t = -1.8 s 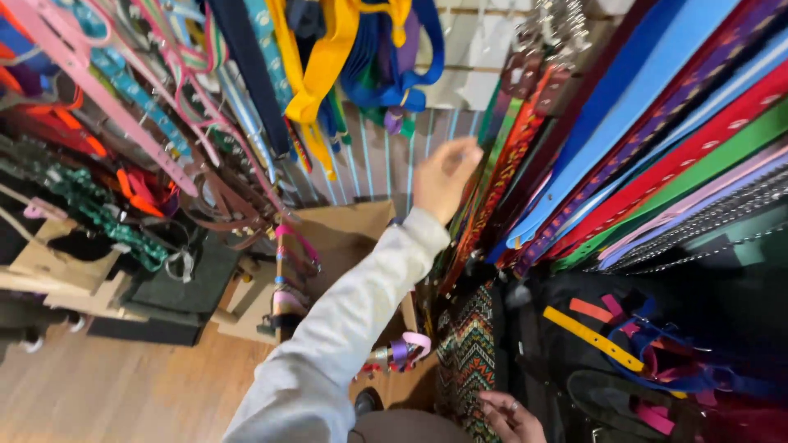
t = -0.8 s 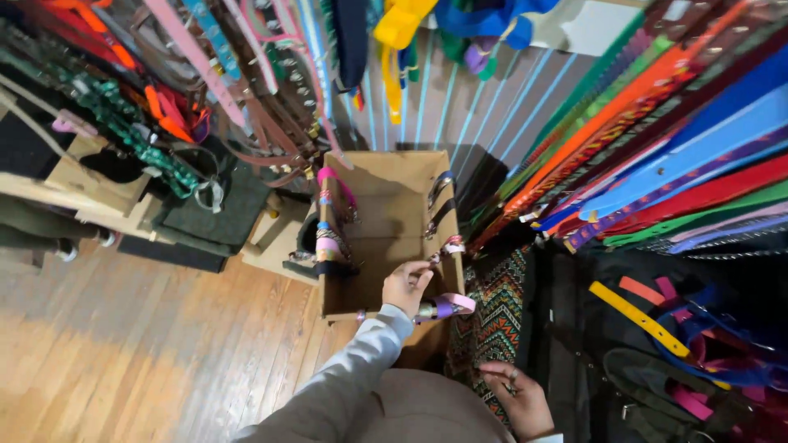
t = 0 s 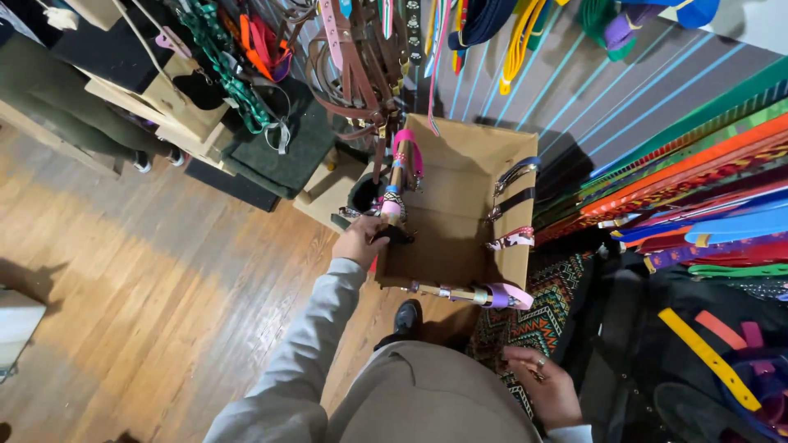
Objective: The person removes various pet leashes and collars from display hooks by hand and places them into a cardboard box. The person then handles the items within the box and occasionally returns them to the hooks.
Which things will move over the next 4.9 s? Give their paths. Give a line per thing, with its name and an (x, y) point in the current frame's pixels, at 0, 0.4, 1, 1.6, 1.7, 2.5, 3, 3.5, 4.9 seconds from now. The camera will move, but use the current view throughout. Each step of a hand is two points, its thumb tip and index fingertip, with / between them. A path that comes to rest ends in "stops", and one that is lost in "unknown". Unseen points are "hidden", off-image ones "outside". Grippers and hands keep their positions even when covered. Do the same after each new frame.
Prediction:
left hand: (386, 238)/(382, 222) (381, 235)/(377, 239) (386, 261)/(382, 229) (379, 239)/(379, 240) (382, 221)/(383, 212) (390, 188)/(397, 174) (383, 171)/(397, 165) (375, 241)/(380, 227) (378, 219)/(375, 206)
right hand: (514, 363)/(507, 353) (517, 366)/(510, 355) (516, 370)/(511, 358) (516, 371)/(509, 359) (517, 374)/(511, 361) (513, 384)/(507, 374) (510, 386)/(506, 375) (499, 379)/(495, 367) (490, 359)/(485, 346)

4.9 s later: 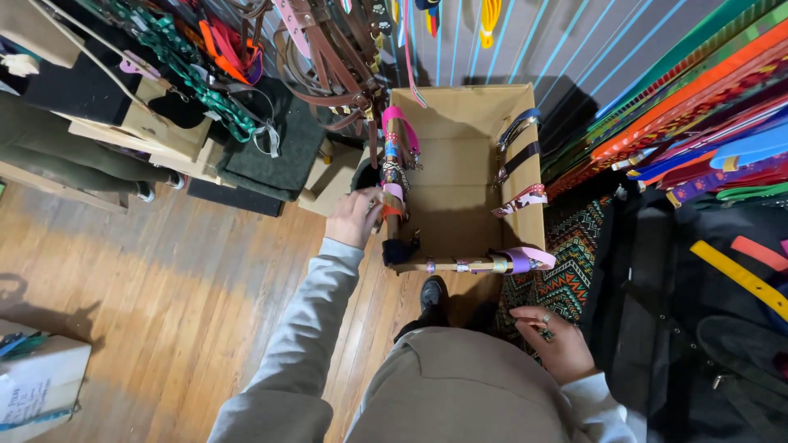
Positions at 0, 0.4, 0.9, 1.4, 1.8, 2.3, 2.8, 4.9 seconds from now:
yellow multicolor patterned leash: (383, 207) (364, 240) (484, 327) (525, 337) (555, 306) (577, 292) (598, 280) (776, 59)
left hand: (380, 205)/(375, 192) (346, 237)/(339, 223) (477, 367)/(474, 345) (492, 254)/(517, 258) (589, 211)/(575, 228) (646, 193)/(652, 208) (700, 162)/(751, 142) outside
right hand: (521, 325)/(513, 313) (510, 325)/(500, 316) (480, 351)/(467, 340) (538, 382)/(505, 374) (561, 362)/(532, 358) (562, 348)/(535, 359) (567, 329)/(542, 344) unknown

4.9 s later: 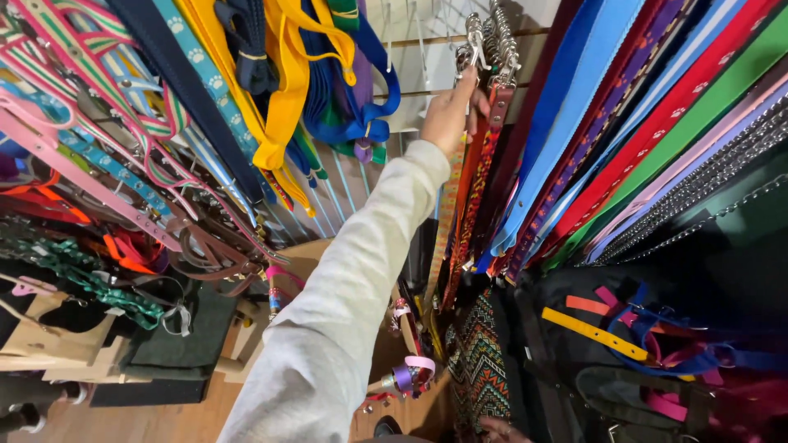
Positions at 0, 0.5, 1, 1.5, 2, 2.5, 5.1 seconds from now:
yellow multicolor patterned leash: (451, 203) (449, 170) stops
grey-olive leash: hidden hidden hidden (395, 383) (400, 381) (391, 396) (455, 218)
left hand: (472, 65)/(488, 116) (423, 205)/(425, 199) (391, 347)/(399, 348) (387, 394)/(385, 382) (401, 380)/(396, 376) (365, 369)/(394, 354) (469, 73)/(496, 88)

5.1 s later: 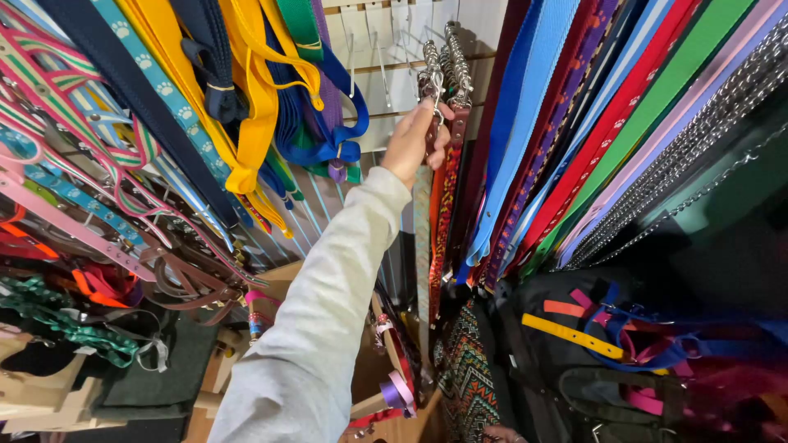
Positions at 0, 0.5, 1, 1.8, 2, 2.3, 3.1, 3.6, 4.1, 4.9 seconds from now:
grey-olive leash: (424, 234) (416, 251) hidden hidden hidden hidden hidden hidden hidden hidden
dark blue leash: (367, 272) (367, 272) (367, 272) (367, 272) (367, 272) (369, 271) (363, 264) (351, 293) (352, 264) (364, 272)
left hand: (426, 100)/(452, 112) (444, 101)/(428, 120) (408, 179)/(409, 175) (327, 399)/(344, 400) (312, 412)/(332, 412) (285, 428)/(308, 427) (312, 396)/(333, 399) (314, 421)/(333, 426) (307, 428)/(328, 430) (308, 433)/(327, 434)

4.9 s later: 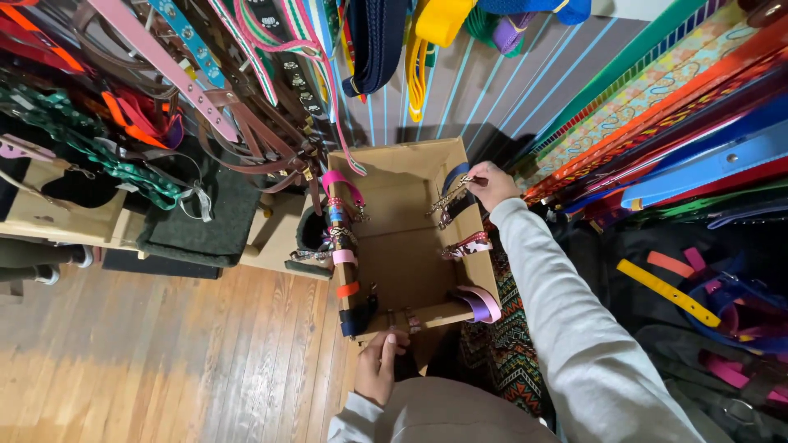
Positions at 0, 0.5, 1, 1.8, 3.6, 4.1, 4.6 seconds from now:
brown and white diamond-patterned leash: (453, 193) (455, 190) (478, 168) (537, 298) (723, 173) (658, 140) (612, 173)
left hand: (392, 336)/(407, 338) (390, 339)/(406, 342) (426, 326)/(440, 328) (530, 200)/(554, 215) outside outside outside
right hand: (467, 182)/(470, 177) (470, 184)/(465, 178) (517, 148)/(512, 137) (550, 394)/(535, 376) (542, 371)/(536, 348) unknown

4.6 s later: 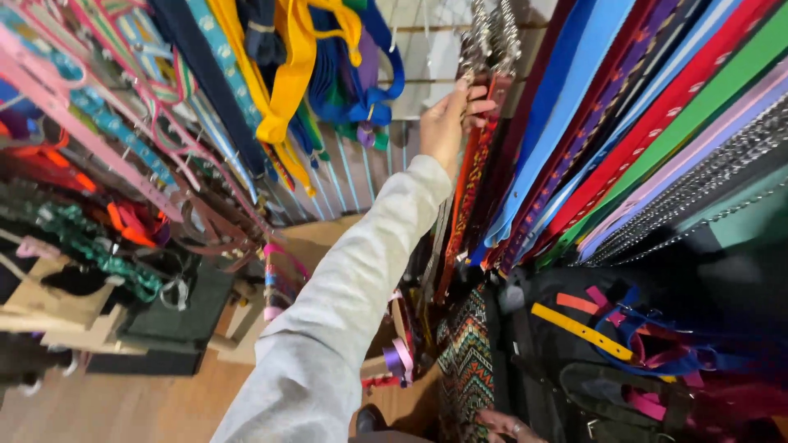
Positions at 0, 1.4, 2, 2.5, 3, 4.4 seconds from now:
brown and white diamond-patterned leash: (443, 221) (457, 162) stops
pink camouflage leash: (390, 297) (390, 297) (388, 313) (402, 339) (423, 332) (458, 213)
left hand: (465, 83)/(483, 89) (353, 380)/(361, 383) (355, 370)/(367, 376) (373, 305)/(400, 302) (388, 249)/(406, 258) (489, 67)/(506, 89)
right hand: (490, 436)/(482, 412) (403, 339)/(406, 320) (398, 322)/(399, 319) (398, 357)/(404, 362) (448, 385)/(458, 405) (485, 417)/(476, 407)

